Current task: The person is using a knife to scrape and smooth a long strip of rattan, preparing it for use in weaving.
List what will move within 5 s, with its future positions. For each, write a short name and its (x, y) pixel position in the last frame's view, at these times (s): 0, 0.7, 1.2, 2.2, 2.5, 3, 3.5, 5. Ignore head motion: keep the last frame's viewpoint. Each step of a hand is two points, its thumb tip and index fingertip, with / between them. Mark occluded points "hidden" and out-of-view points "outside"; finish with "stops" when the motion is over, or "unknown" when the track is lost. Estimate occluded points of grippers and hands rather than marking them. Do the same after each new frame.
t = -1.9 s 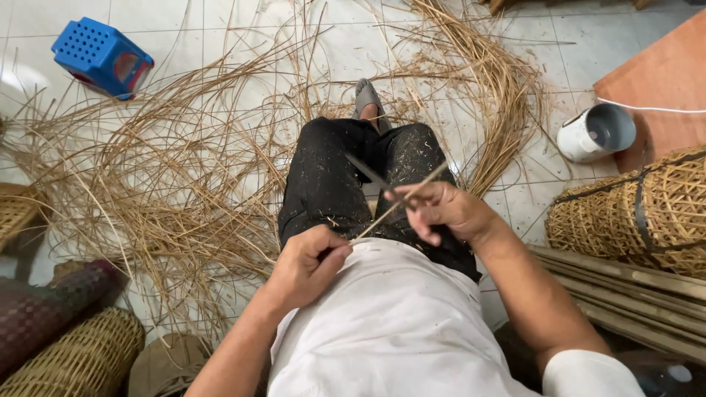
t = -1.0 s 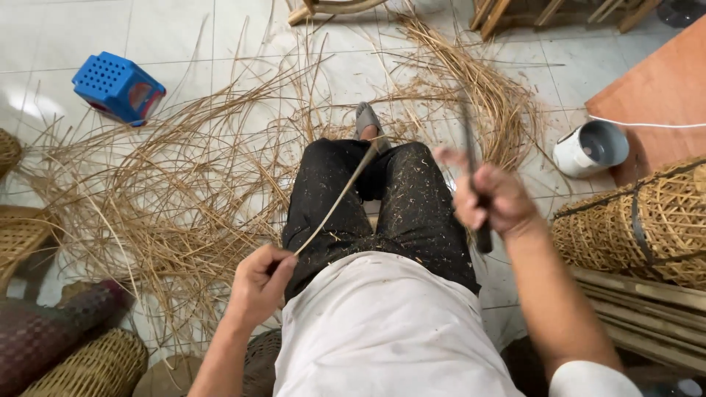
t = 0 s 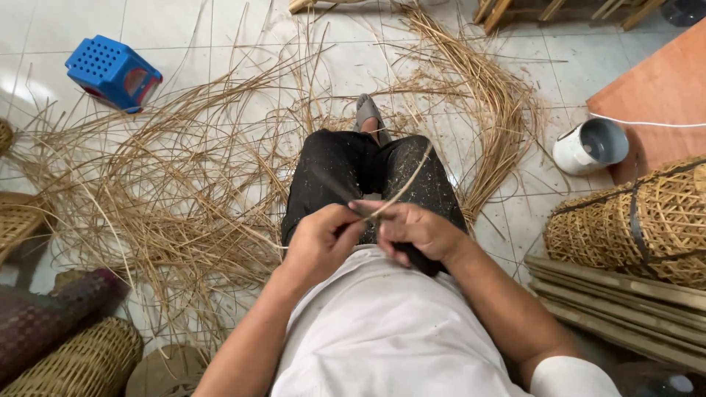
dark-handled knife: (370, 213) (379, 198) (373, 223) (458, 196) (371, 226) (411, 221) (464, 168) (466, 169)
long thin rattan strip: (373, 215) (371, 224) (375, 217) (376, 206) (381, 210) (371, 205) (351, 198) (367, 231)
left hand: (355, 228)/(358, 225) (356, 238)/(356, 238) (356, 236)/(354, 235) (332, 242)/(334, 243) (360, 225)/(357, 224) (338, 238)/(333, 237) (316, 242)/(312, 239) (333, 260)/(335, 258)
right hand: (389, 228)/(360, 203) (407, 217)/(383, 193) (397, 236)/(368, 208) (443, 177)/(421, 152) (386, 233)/(361, 206) (419, 215)/(382, 199) (465, 173)/(432, 148) (464, 170)/(438, 143)

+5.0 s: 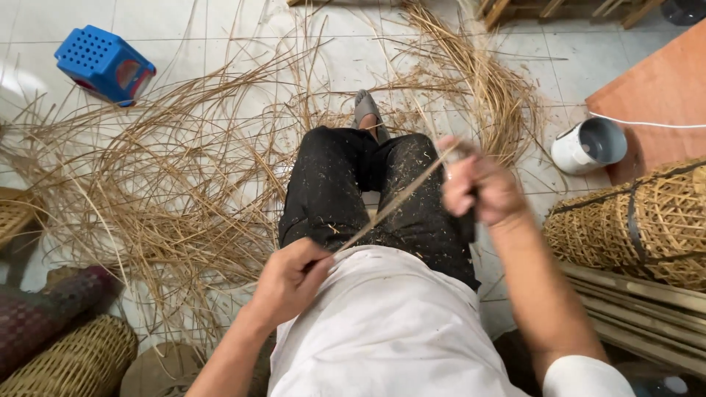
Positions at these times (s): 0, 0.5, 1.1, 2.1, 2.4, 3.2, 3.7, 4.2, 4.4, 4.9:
dark-handled knife: (463, 168) (384, 200) (385, 195) (385, 229) (485, 135) (411, 196) (457, 165) (468, 129) (413, 205) (373, 213)
long thin rattan strip: (364, 230) (370, 228) (375, 212) (379, 209) (373, 216) (381, 193) (363, 190) (361, 202) (357, 180) (376, 187)
left hand: (331, 259)/(333, 258) (341, 257)/(343, 254) (361, 228)/(361, 224) (341, 245)/(341, 243) (312, 262)/(316, 263) (346, 227)/(349, 229) (315, 244)/(322, 245) (309, 255)/(314, 258) (318, 240)/(321, 243) (347, 226)/(352, 231)
right hand: (462, 169)/(435, 142) (408, 216)/(381, 195) (400, 215)/(378, 190) (397, 228)/(368, 207) (485, 139)/(464, 117) (402, 197)/(378, 171) (454, 155)/(426, 128) (465, 136)/(443, 115) (421, 209)/(384, 185) (384, 217)/(358, 192)

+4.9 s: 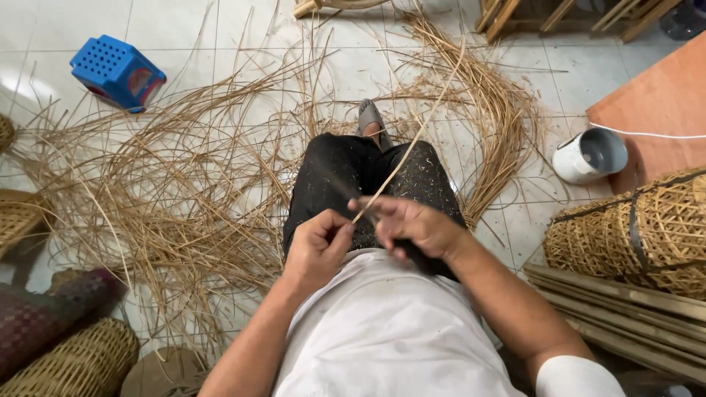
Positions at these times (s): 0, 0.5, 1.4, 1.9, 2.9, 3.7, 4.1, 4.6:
dark-handled knife: (375, 218) (403, 185) (406, 242) (373, 210) (473, 153) (394, 214) (373, 216) (368, 224)
long thin rattan strip: (378, 193) (358, 181) (307, 198) (380, 184) (327, 186) (352, 171) (386, 202) (372, 199)
left hand: (349, 231)/(354, 236) (334, 240)/(340, 244) (365, 242)/(366, 235) (357, 211)/(360, 213) (311, 225)/(312, 229) (338, 204)/(344, 207) (359, 225)/(363, 231) (343, 229)/(347, 229)
right hand: (386, 222)/(361, 198) (403, 201)/(388, 182) (436, 258)/(424, 260) (393, 230)/(368, 191) (475, 172)/(448, 134) (410, 237)/(371, 183) (391, 239)/(365, 202) (389, 239)/(365, 198)

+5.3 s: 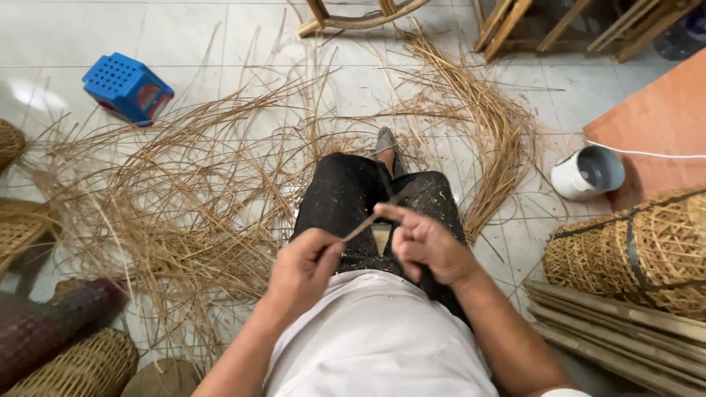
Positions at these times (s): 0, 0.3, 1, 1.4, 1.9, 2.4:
dark-handled knife: (397, 210) (409, 208) (439, 200) (439, 213) (450, 206) (553, 167)
long thin rattan strip: (360, 228) (382, 236) (381, 245) (381, 251) (377, 250) (385, 225)
left hand: (337, 249)/(341, 247) (358, 258)/(358, 258) (341, 276)/(341, 276) (337, 277)/(336, 279) (333, 277)/(333, 275) (303, 265)/(302, 263)
right hand: (402, 241)/(384, 206) (405, 237)/(394, 221) (414, 224)/(415, 207) (418, 236)/(415, 228) (424, 231)/(418, 225) (508, 178)/(510, 180)

